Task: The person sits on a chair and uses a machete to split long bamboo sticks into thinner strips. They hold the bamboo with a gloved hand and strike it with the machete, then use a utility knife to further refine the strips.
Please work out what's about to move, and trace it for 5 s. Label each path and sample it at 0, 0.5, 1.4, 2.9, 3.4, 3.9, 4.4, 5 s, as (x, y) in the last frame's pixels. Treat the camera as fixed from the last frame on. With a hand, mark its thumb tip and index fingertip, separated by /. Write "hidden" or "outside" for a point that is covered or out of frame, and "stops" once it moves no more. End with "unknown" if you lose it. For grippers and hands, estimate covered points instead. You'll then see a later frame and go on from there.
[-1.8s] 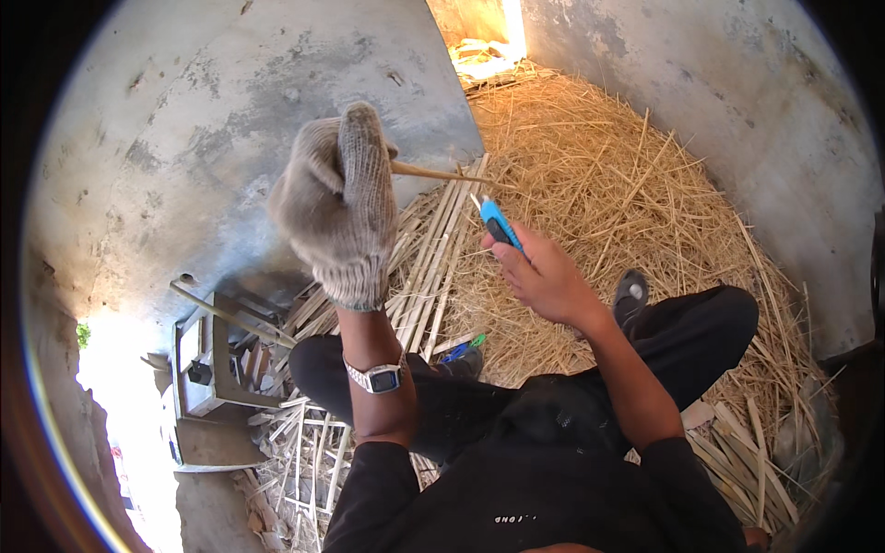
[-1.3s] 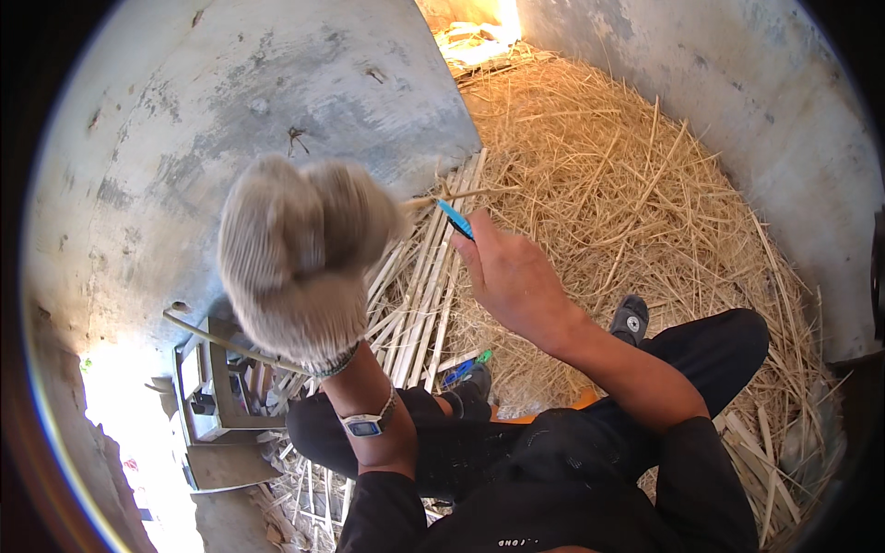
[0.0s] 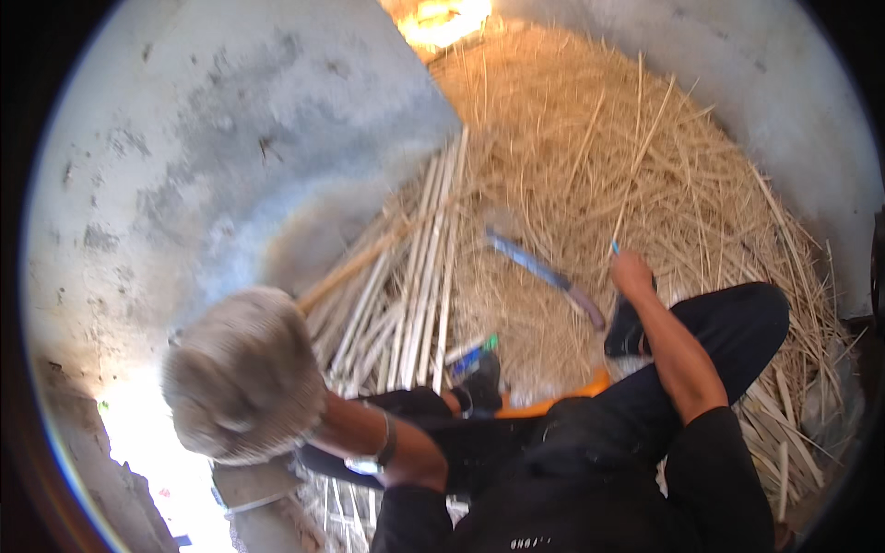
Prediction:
thin bamboo strip: (371, 253) (363, 253) (382, 341) (279, 192) (302, 177) (317, 182) (335, 171) (372, 125)
blue utility knife: (615, 250) (417, 246) (467, 261) (552, 318) stops
machete: (548, 274) (548, 274) hidden (553, 270) (554, 121) (487, 163) (510, 187) (499, 187)
left hand: (186, 401)/(222, 407) (190, 424)/(228, 447) (123, 261)/(215, 344) (108, 179)/(147, 251) (125, 108)/(154, 162) (133, 104)/(158, 162) (148, 31)/(167, 121) (161, 3)/(167, 75)
right hand: (597, 216)/(595, 216) (423, 267)/(449, 259) (469, 269)/(485, 258) (561, 300)/(567, 307) (569, 294)/(561, 283) (531, 286)/(530, 293) (556, 234)/(534, 293) (525, 218)/(524, 276)

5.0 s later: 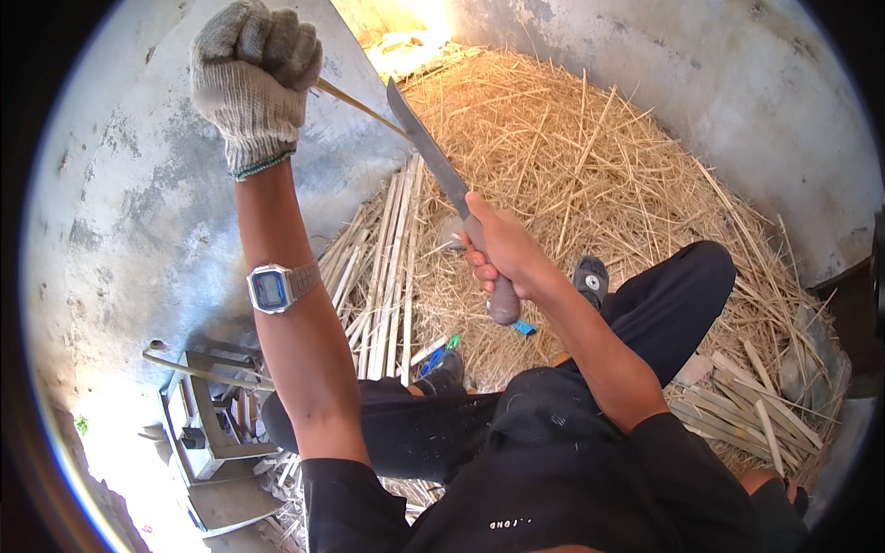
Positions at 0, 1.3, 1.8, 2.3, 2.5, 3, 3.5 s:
thin bamboo strip: (362, 108) (347, 83) (342, 70) (335, 105) (328, 99) (321, 121) (315, 121)
machete: (451, 185) (457, 176) (490, 242) (439, 150) (431, 179) (411, 186) (425, 176)
left hand: (248, 6)/(242, 55) outside/(243, 17) outside/(247, 25) (179, 42)/(205, 26) (180, 38)/(207, 23) (188, 52)/(204, 60) (174, 78)/(226, 90)
right hand: (470, 201)/(473, 250) (476, 183)/(475, 228) (479, 236)/(490, 254) (463, 202)/(466, 241) (441, 205)/(459, 237) (438, 202)/(452, 233) (443, 181)/(449, 220)

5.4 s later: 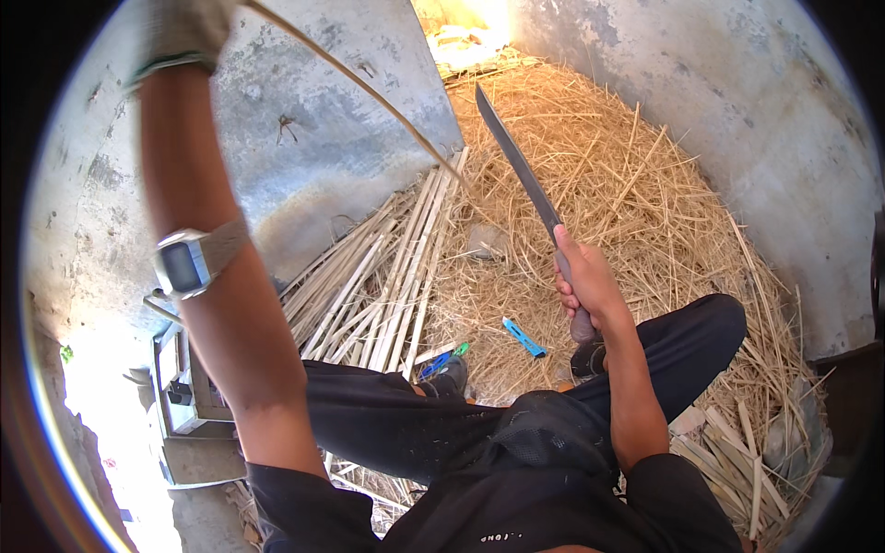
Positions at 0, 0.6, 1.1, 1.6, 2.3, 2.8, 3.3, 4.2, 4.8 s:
thin bamboo strip: (362, 84) (384, 90) (380, 85) (361, 88) (363, 102) (385, 67) (352, 32) (353, 36) (340, 38)
machete: (535, 191) (480, 219) (476, 204) (475, 213) (510, 235) (510, 199) (537, 218) (448, 175) (437, 155)
right hand: (560, 226)/(559, 269) (496, 260)/(503, 301) (497, 243)/(504, 289) (494, 252)/(502, 291) (526, 268)/(530, 305) (535, 253)/(536, 289) (553, 261)/(555, 293) (470, 265)/(469, 295) (471, 260)/(454, 303)

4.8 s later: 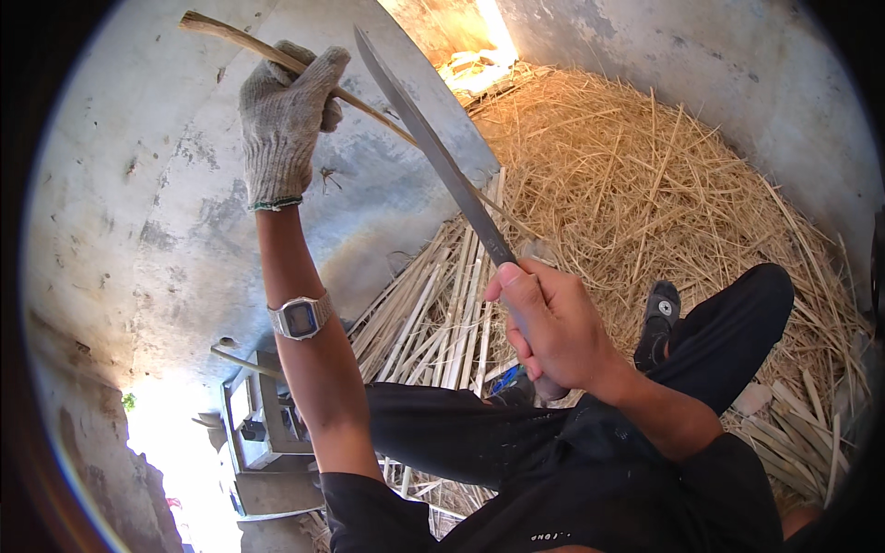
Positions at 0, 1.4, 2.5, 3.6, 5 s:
thin bamboo strip: (353, 102) (374, 111) (377, 126) (310, 85) (360, 256)
machete: (458, 187) (477, 224) (487, 225) (552, 150) (506, 123)
left hand: (343, 51)/(328, 72) (345, 37)/(340, 77) (316, 46)/(315, 84) (286, 59)/(334, 63) (356, 215)/(387, 244)
right hand: (502, 270)/(497, 311) (492, 278)/(503, 304) (507, 271)/(518, 306) (590, 268)/(583, 279) (577, 253)/(552, 234)

